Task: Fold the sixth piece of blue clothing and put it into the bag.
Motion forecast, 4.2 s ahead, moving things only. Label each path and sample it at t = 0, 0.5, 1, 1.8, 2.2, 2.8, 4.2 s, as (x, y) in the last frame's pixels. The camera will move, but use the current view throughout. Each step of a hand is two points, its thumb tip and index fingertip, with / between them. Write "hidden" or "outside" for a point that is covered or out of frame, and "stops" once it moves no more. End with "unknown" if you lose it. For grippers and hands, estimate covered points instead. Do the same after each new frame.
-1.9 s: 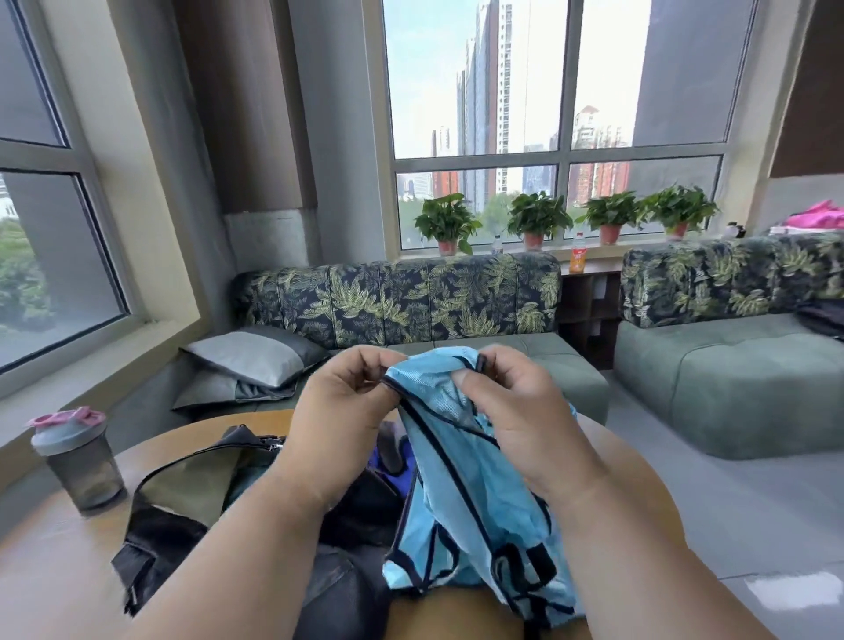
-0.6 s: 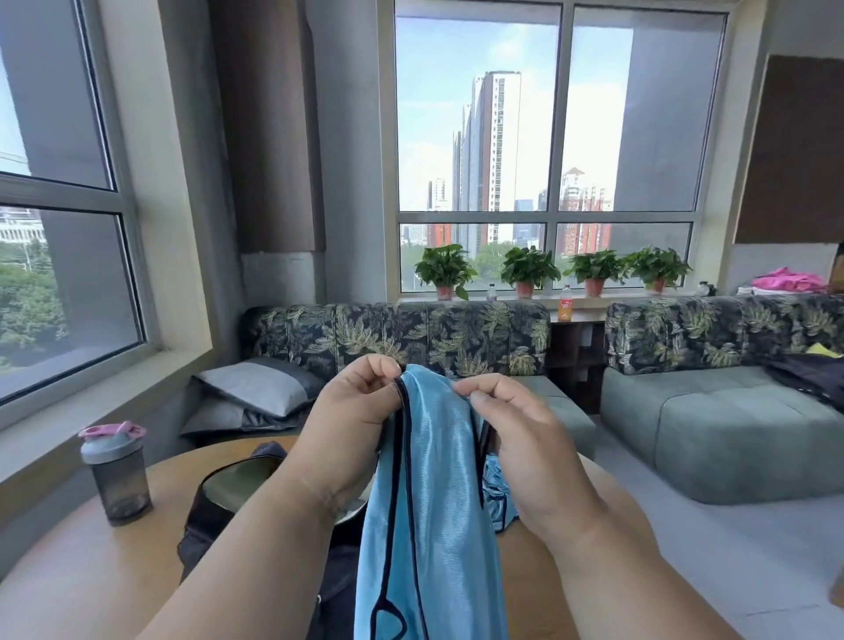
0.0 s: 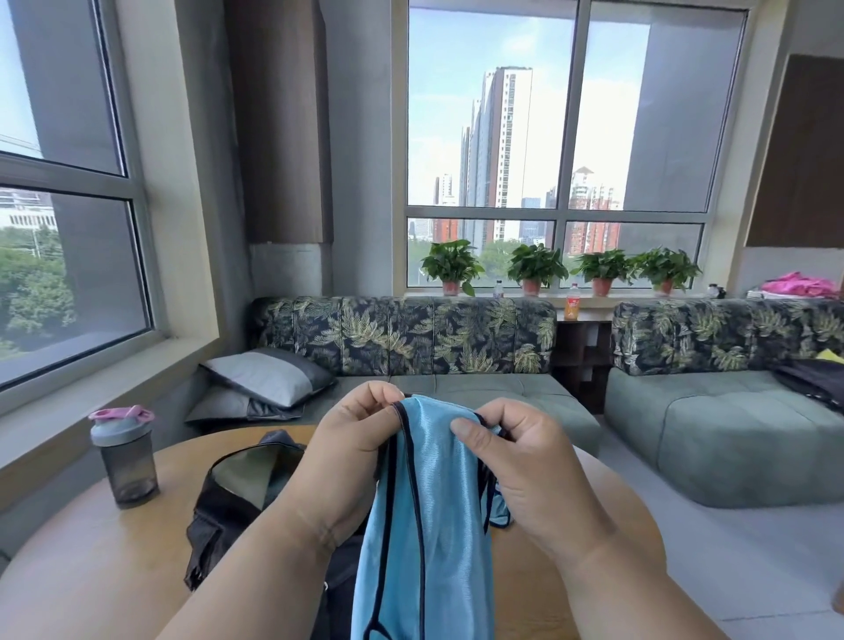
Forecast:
light blue vest with black trim: (433, 515) (452, 530) (481, 545) (451, 551) (466, 571) (457, 576) (419, 556)
left hand: (418, 409)/(404, 411) (396, 423)/(400, 425) (454, 463)/(451, 449) (411, 443)/(442, 450) (424, 461)/(452, 462) (440, 454)/(466, 481) (394, 419)/(417, 419)
right hand: (451, 421)/(461, 439) (458, 433)/(487, 455) (464, 427)/(492, 456) (462, 461)/(467, 466) (458, 465)/(462, 471) (462, 467)/(463, 471) (459, 536)/(431, 540)

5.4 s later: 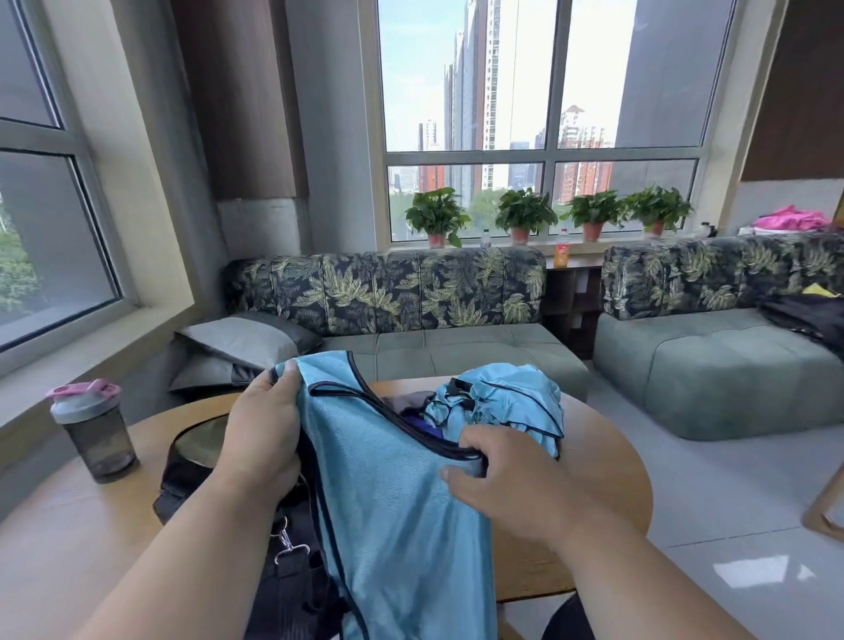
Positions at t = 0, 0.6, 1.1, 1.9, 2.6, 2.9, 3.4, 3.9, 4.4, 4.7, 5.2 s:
light blue vest with black trim: (402, 508) (416, 487) (402, 503) (424, 496) (425, 512) (425, 510) (409, 505) (431, 501) (439, 485) (446, 487) (439, 503)
left hand: (304, 357)/(322, 363) (283, 343)/(303, 358) (297, 354)/(327, 375) (377, 439)/(425, 466) (384, 421)/(402, 419) (370, 409)/(382, 407) (348, 390)/(357, 393) (323, 424)/(358, 434) (326, 413)/(412, 429) (397, 428)/(399, 468) (380, 424)/(421, 465)
right hand: (447, 470)/(482, 467) (450, 437)/(452, 390) (442, 477)/(431, 451) (445, 394)/(411, 392) (440, 450)/(417, 443) (445, 441)/(421, 438) (422, 473)/(396, 474) (457, 397)/(411, 406) (484, 382)/(431, 385) (495, 373)/(447, 378) (479, 387)/(431, 397)

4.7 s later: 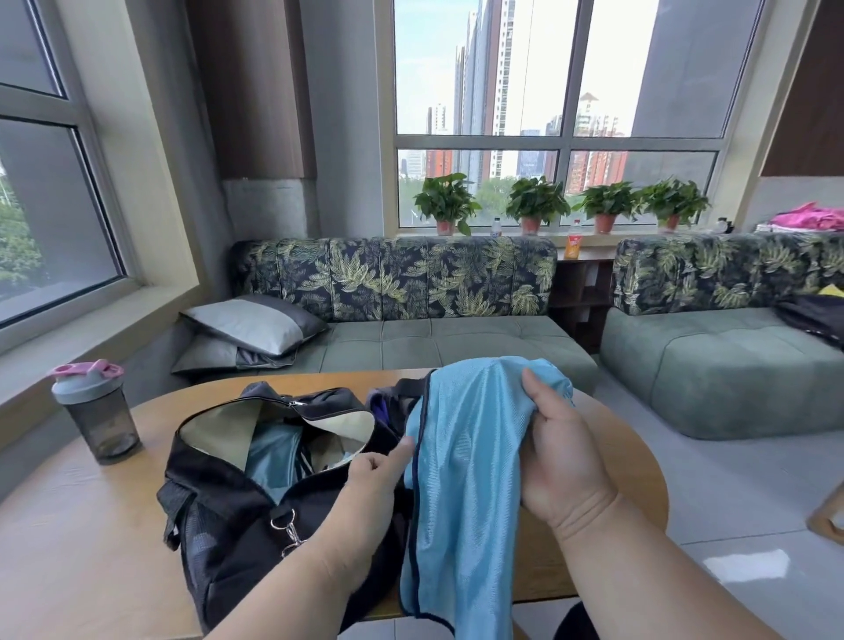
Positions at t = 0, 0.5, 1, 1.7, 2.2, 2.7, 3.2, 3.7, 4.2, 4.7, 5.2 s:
light blue vest with black trim: (466, 488) (457, 504) (451, 502) (437, 514) (453, 520) (455, 522) (458, 523) (459, 524) (460, 526) (461, 531) (450, 518)
left hand: (415, 424)/(413, 464) (396, 419)/(437, 463) (402, 427)/(424, 425) (387, 419)/(402, 423) (422, 442)/(455, 461) (429, 461)/(463, 471) unknown
right hand: (522, 370)/(468, 373) (504, 384)/(452, 393) (504, 385)/(446, 397) (476, 425)/(454, 422) (488, 415)/(450, 410) (483, 418)/(444, 412) (486, 427)/(444, 421) (488, 432)/(450, 429) (490, 437)/(455, 431) (486, 442)/(452, 429) (508, 415)/(485, 413)

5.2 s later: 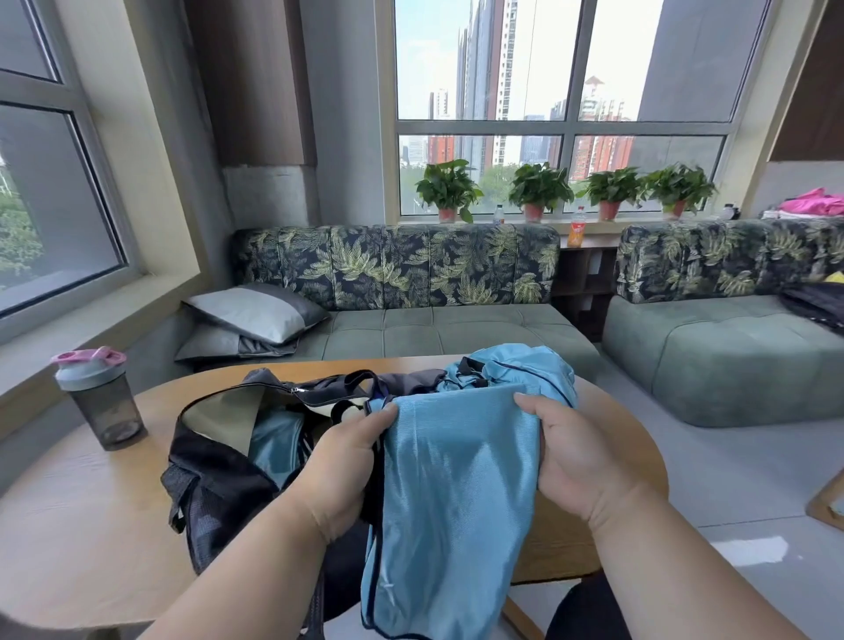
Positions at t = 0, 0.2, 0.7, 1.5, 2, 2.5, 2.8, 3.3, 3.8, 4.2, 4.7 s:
light blue vest with black trim: (451, 501) (450, 515) (448, 520) (497, 476) (506, 341) (480, 517) (485, 532) (501, 534) (485, 489) (492, 504) (482, 500)
left hand: (397, 406)/(403, 417) (404, 414)/(409, 426) (381, 416)/(394, 429) (431, 408)/(434, 411) (425, 308)/(426, 300) (405, 589)/(400, 568) (405, 614)/(408, 597) (418, 531)/(419, 526) (427, 437)/(416, 416) (453, 540)/(454, 515) (420, 542)/(428, 494)
right hand: (510, 400)/(486, 399) (486, 425)/(471, 423) (474, 435)/(474, 447) (524, 363)/(521, 389) (571, 283)/(554, 285) (547, 550)/(533, 549) (573, 560)/(566, 572) (574, 502)/(558, 506) (529, 443)/(532, 427) (523, 494)/(545, 506) (517, 513)/(513, 512)

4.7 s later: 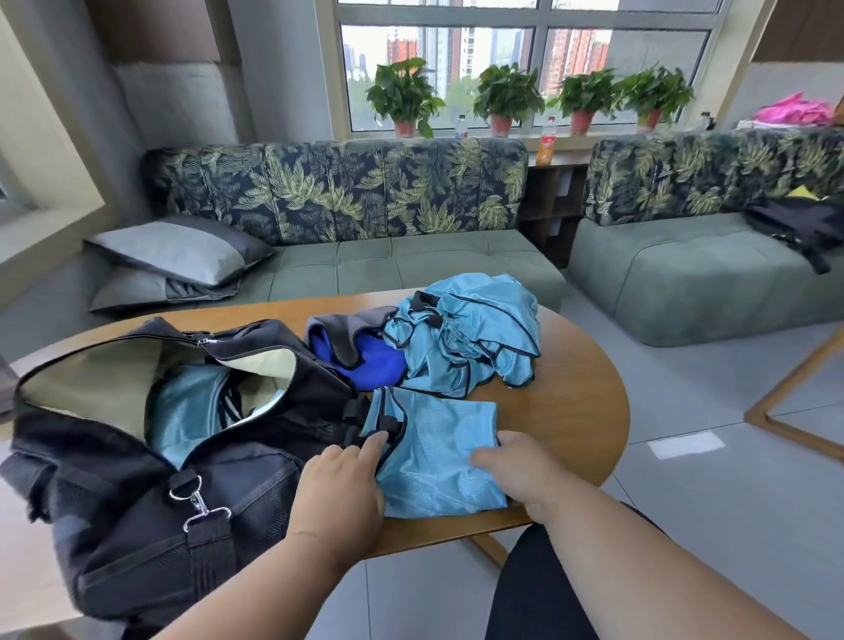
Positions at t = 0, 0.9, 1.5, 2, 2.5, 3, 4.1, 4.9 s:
light blue vest with black trim: (433, 451) (409, 400) (441, 467) (445, 482) (444, 484) (440, 479) (418, 506) (201, 465)
left hand: (362, 503)/(373, 449) (366, 464)/(338, 369) (379, 560)/(392, 519) (391, 473)/(385, 477) (387, 450)/(385, 441) (392, 463)/(373, 419) (367, 480)/(389, 435) (189, 426)/(220, 433)
right hand: (471, 463)/(466, 461) (461, 435)/(440, 437) (462, 523)/(459, 528) (479, 465)/(466, 471) (481, 459)/(480, 466) (481, 456)/(477, 456) (432, 506)/(461, 484) (217, 447)/(212, 436)

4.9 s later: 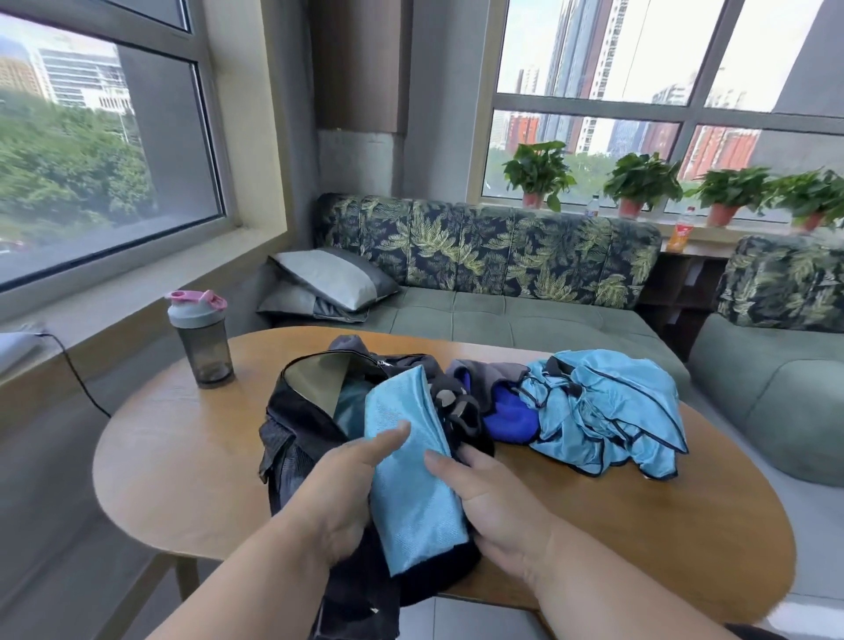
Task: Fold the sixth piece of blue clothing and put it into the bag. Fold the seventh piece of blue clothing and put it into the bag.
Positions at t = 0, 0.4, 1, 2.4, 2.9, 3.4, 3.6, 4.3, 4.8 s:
light blue vest with black trim: (413, 468) (386, 451) (390, 421) (403, 397) (406, 396) (429, 399) (462, 405) stops
light blue vest with black trim: (601, 409) (601, 409) (601, 409) (601, 409) (601, 409) (601, 409) (601, 409) (601, 408) (633, 391)
black duffel bag: (363, 475) (363, 475) (385, 451) (393, 445) (390, 448) (397, 445) stops
left hand: (414, 434)/(423, 445) (378, 436)/(368, 423) (377, 406)/(392, 411) (433, 426)/(431, 398) (429, 438)/(429, 412) (426, 404)/(421, 425) (461, 350)/(448, 372) (547, 424)/(535, 416) (546, 348)/(553, 344)
right hand: (426, 457)/(414, 446) (457, 393)/(478, 404) (457, 362)/(433, 358) (461, 390)/(436, 352) (454, 394)/(440, 351) (537, 427)/(530, 395) (586, 459)/(575, 433) (631, 444)/(623, 431) (589, 445)/(615, 415)

